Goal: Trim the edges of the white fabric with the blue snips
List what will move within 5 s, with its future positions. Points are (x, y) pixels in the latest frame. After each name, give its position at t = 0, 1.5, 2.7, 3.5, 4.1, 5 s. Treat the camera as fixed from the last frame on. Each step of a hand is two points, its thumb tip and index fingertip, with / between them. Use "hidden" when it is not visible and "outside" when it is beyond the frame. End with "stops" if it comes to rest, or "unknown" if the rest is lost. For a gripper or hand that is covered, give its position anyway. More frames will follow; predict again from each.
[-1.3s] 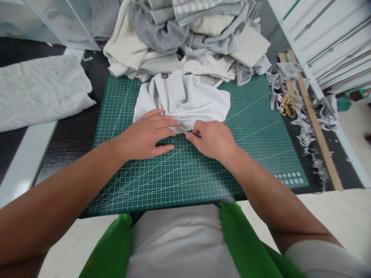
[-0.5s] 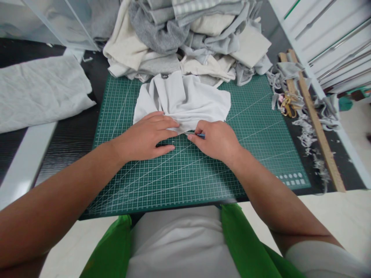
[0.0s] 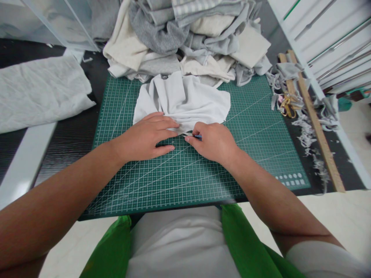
blue thread snips: (196, 137) (195, 135) (199, 128) stops
left hand: (174, 146)/(179, 137) (173, 147)/(178, 137) (151, 117)/(162, 114) (147, 119)/(155, 121) (144, 122)/(155, 116) (160, 144)/(151, 147)
right hand: (187, 136)/(194, 136) (185, 135)/(192, 133) (189, 125)/(189, 129) stops

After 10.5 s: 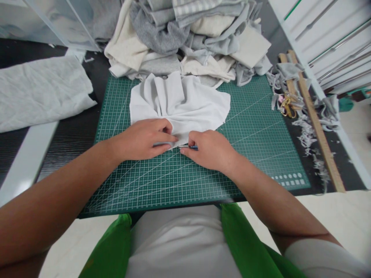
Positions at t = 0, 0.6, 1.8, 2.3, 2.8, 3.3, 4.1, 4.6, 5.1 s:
blue thread snips: (193, 148) (193, 148) (193, 147) (194, 148) (193, 152) (192, 154) (189, 156) stops
right hand: (182, 147)/(191, 147) (183, 146)/(191, 147) (181, 149)/(190, 146) (185, 149)/(190, 147) (188, 152)/(192, 149) (185, 152)/(191, 150) (184, 154)/(191, 156) stops

